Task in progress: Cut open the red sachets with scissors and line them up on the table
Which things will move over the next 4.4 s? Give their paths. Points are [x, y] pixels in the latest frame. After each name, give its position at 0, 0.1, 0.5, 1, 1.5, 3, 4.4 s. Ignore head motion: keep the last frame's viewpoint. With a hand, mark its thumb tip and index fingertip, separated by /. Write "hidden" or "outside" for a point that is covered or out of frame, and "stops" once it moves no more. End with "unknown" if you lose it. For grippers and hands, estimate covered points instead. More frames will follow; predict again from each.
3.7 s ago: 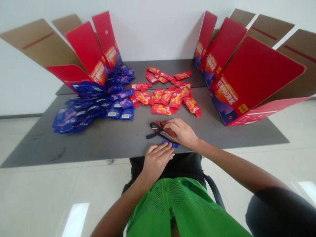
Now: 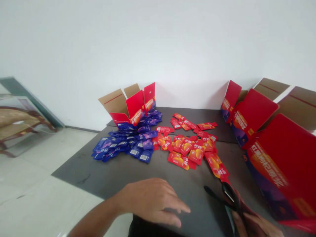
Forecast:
reddish-brown hand tool with black loop: hidden [235, 211] [234, 213] [232, 212] [233, 212] [179, 209] [187, 181]
red sachet: [182, 161] [182, 161] [182, 161] [183, 162] [187, 175] hidden [189, 211]
left hand: [183, 232]/[194, 216] outside/[198, 229] outside [182, 167]/[185, 160] [186, 189]/[190, 175] outside outside

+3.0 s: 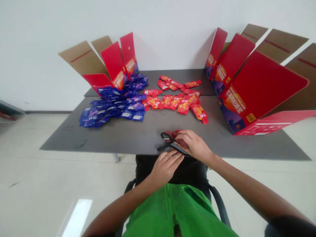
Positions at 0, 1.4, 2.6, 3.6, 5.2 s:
reddish-brown hand tool with black loop: [174, 142] [179, 123] [180, 119] [175, 130] [217, 134]
red sachet: hidden [181, 143] [183, 137] [179, 145] [197, 86]
left hand: [178, 164]/[184, 157] [180, 162]/[185, 158] [181, 156]/[185, 153] [180, 156]/[185, 154] [194, 75]/[190, 80]
right hand: [179, 142]/[175, 138] [181, 126]/[179, 122] [182, 119]/[180, 117] [180, 132]/[178, 128] [219, 139]/[223, 136]

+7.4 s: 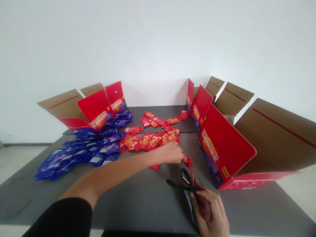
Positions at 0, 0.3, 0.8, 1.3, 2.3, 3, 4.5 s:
reddish-brown hand tool with black loop: [192, 194] [193, 197] [194, 195] [190, 192] [143, 196] [158, 178] [182, 182]
red sachet: hidden [185, 143] [157, 201] [157, 198] [150, 205] [153, 201] [156, 199]
right hand: [194, 199]/[197, 195] [195, 201]/[198, 197] [192, 198]/[198, 194] [191, 194]/[197, 191] [150, 197]/[146, 192] [161, 182]/[159, 178] [183, 186]/[187, 182]

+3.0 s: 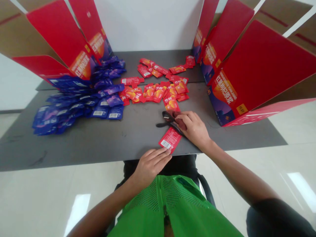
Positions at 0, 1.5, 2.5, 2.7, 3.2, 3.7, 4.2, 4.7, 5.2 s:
reddish-brown hand tool with black loop: [173, 122] [200, 121] [210, 129] [208, 130] [157, 140] [153, 142] [152, 139] [157, 124] [157, 124]
red sachet: [170, 139] [173, 137] [165, 137] [166, 138] [170, 127] [168, 126] [168, 125] [161, 143] [161, 143]
left hand: [166, 163]/[173, 158] [173, 159]/[175, 151] [161, 142]/[156, 132] [162, 148]/[156, 136] [163, 159]/[166, 150] [161, 159]/[166, 153] stops
right hand: [177, 125]/[175, 122] [201, 124]/[206, 120] [211, 129]/[217, 127] [209, 130]/[214, 127] [162, 139]/[158, 136] [161, 140]/[158, 136] [160, 138]/[156, 134] [161, 129]/[158, 125] [161, 126]/[158, 122]

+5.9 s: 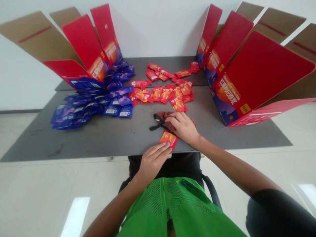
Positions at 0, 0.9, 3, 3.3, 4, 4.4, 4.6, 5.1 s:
reddish-brown hand tool with black loop: [165, 122] [219, 133] hidden [215, 129] stops
red sachet: [169, 139] [172, 139] [198, 70] stops
red sachet: [165, 95] [165, 95] [165, 95] [165, 95] [167, 92] [168, 93] [174, 136] [169, 137]
left hand: [169, 154]/[173, 149] [169, 153]/[175, 146] [177, 98]/[174, 92] [172, 101]/[168, 91] [170, 89]/[165, 90] [166, 86]/[166, 93] [174, 127]/[172, 132] [166, 133]/[166, 124]
right hand: [168, 123]/[165, 121] [220, 134]/[226, 131] unknown

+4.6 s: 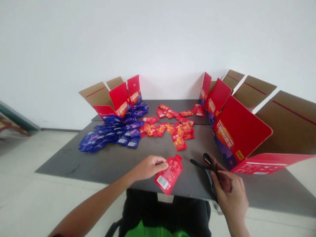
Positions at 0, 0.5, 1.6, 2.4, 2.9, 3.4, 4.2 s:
reddish-brown hand tool with black loop: [212, 174] [212, 173] [162, 156] [148, 173] [164, 149] [164, 152] [199, 161]
red sachet: [169, 174] [167, 173] [165, 178] [171, 164] [167, 174] stops
left hand: [168, 164]/[168, 169] [163, 169]/[164, 159] [157, 196]/[163, 191] [158, 195]/[162, 193] [157, 195]/[163, 189] [157, 195]/[163, 189] [156, 188]/[160, 183]
right hand: [213, 174]/[220, 172] [212, 172]/[219, 172] [162, 160]/[162, 156] [154, 172]/[151, 169] [166, 152]/[164, 149] [166, 155]/[164, 152] [199, 162]/[204, 160]

